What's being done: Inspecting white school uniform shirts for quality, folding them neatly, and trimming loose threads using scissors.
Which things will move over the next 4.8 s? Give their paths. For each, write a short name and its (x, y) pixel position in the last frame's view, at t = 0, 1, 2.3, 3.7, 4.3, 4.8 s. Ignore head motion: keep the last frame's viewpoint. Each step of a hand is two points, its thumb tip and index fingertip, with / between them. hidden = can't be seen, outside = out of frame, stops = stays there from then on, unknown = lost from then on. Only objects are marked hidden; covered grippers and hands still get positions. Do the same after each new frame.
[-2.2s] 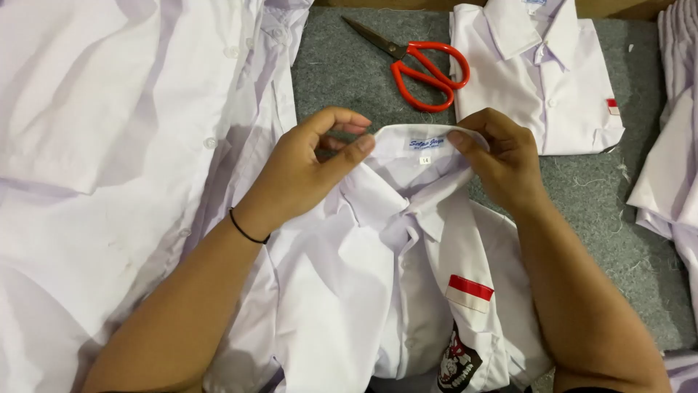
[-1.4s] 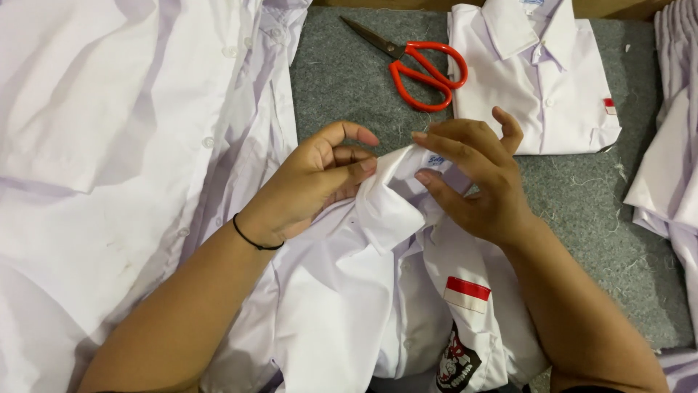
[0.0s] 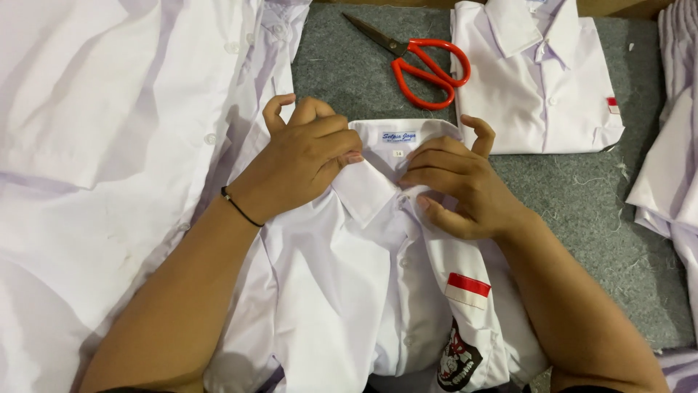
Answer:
left hand: (356, 144)/(347, 160) (381, 163)/(365, 163) (382, 171)/(370, 169) (372, 166)/(365, 130) (384, 180)/(377, 160) (351, 141)/(344, 136)
right hand: (419, 197)/(400, 186) (399, 171)/(405, 169) (389, 198)/(415, 167) (384, 171)/(384, 150) (389, 164)/(372, 151) (432, 137)/(437, 93)

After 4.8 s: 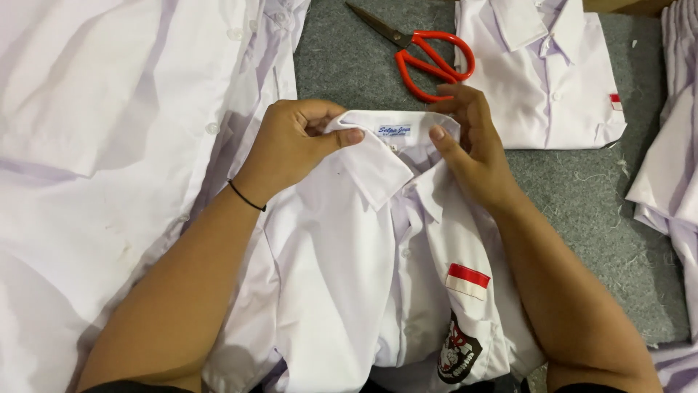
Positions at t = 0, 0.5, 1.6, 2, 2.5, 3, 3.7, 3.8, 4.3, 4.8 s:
white school uniform shirt with flag patch and pocket badge: (395, 269) (396, 267) (395, 268) (395, 267) (396, 267) (397, 267) (392, 265) (392, 265) (393, 263) (385, 247)
left hand: (354, 132)/(347, 127) (333, 113)/(346, 119) (413, 191)/(415, 185) (404, 180)/(417, 158) (352, 125)/(347, 128) (360, 117)/(344, 114) (350, 155)/(334, 124) (352, 154)/(327, 126) (349, 154)/(319, 134) (331, 131)/(301, 109)
right hand: (437, 130)/(444, 84) (443, 137)/(432, 122) (444, 125)/(449, 127) (452, 118)/(464, 107) (452, 124)/(449, 131) (456, 116)/(452, 118) (458, 183)/(475, 176) (474, 217)/(491, 194) (497, 190)/(510, 193) (497, 180)/(505, 177)

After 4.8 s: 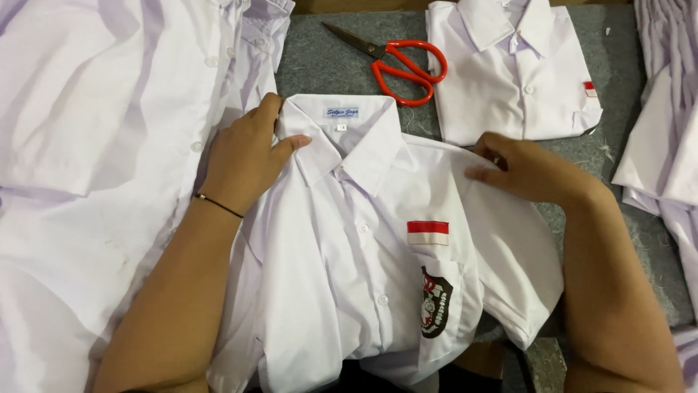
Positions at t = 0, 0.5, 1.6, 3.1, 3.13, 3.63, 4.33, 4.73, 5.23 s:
left hand: (306, 139)/(276, 122) (299, 137)/(270, 121) (346, 144)/(355, 137) (342, 146)/(351, 125) (342, 146)/(352, 126) (342, 146)/(353, 128) (341, 146)/(350, 130) (372, 199)/(376, 153) (373, 224)/(394, 183)
right hand: (470, 172)/(479, 169) (522, 159)/(519, 155) (388, 167)/(381, 146) (372, 186)/(372, 167) (373, 186)/(372, 168) (411, 150)/(421, 151) (443, 102)/(439, 106) (420, 201)/(409, 174) (422, 217)/(409, 201)

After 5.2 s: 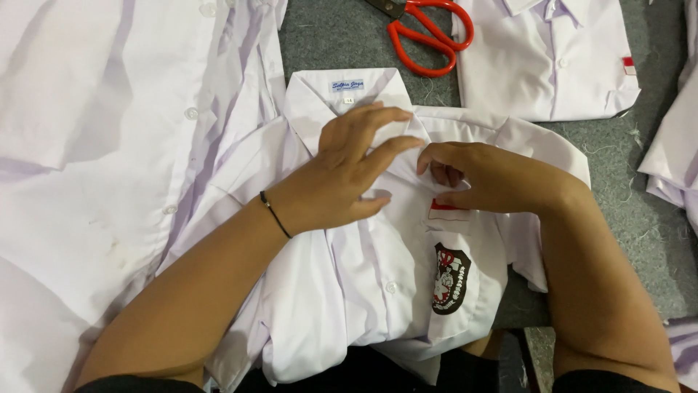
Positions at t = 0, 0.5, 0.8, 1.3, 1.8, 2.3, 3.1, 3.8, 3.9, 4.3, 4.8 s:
white school uniform shirt with flag patch and pocket badge: (376, 235) (369, 230) (368, 230) (366, 225) (372, 237) (373, 235) (374, 232) (376, 245) (379, 252) (378, 243) (384, 255)
left hand: (389, 208)/(418, 164) (376, 299)/(387, 283) (386, 283)/(381, 283) (389, 279)/(383, 279) (388, 230)/(403, 173) (380, 228)/(400, 171) (381, 224)/(395, 176) (439, 246)/(445, 194) (471, 296)/(493, 244) (466, 318)/(479, 285) (463, 327)/(479, 301)
right hand: (442, 201)/(428, 184) (440, 204)/(432, 187) (441, 204)/(437, 186) (489, 141)/(488, 130) (554, 146)/(560, 160) (564, 139)/(568, 152) (605, 150)/(610, 155) (624, 233)/(600, 210) (624, 236)/(607, 214) (619, 245)/(652, 225) (510, 265)/(510, 244)

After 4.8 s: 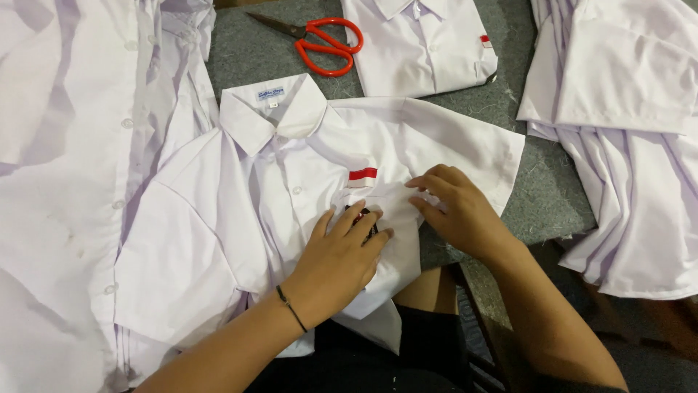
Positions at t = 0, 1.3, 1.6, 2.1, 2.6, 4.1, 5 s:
white school uniform shirt with flag patch and pocket badge: (305, 210) (306, 204) (304, 205) (308, 204) (312, 207) (347, 203) (328, 214)
right hand: (412, 201)/(409, 184) (463, 145)/(450, 174) (458, 147)/(446, 174) (451, 149)/(449, 168) (434, 121)/(441, 104) (487, 83)/(498, 61) (324, 186)/(317, 166)

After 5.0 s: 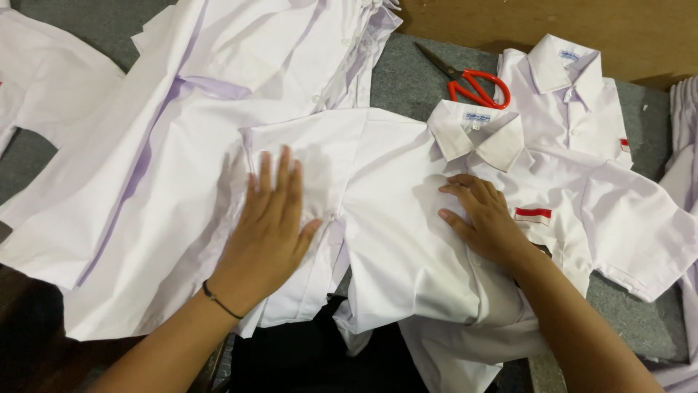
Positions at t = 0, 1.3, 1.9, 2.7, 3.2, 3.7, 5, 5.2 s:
white school uniform shirt with flag patch and pocket badge: (458, 238) (463, 245) (475, 240) (470, 233) stops
left hand: (329, 224)/(316, 168) (318, 209)/(323, 154) (332, 242)/(315, 245) (477, 165)/(479, 149) (474, 160)/(477, 151) (473, 160)/(474, 151) (469, 159)/(471, 149) (471, 158)/(468, 150)
right hand: (445, 212)/(442, 193) (459, 207)/(456, 193) (518, 236)/(525, 212) (467, 260)/(483, 261) (475, 263)/(474, 264) (472, 266)/(471, 268) (461, 286)/(469, 293) (472, 289)/(487, 301)

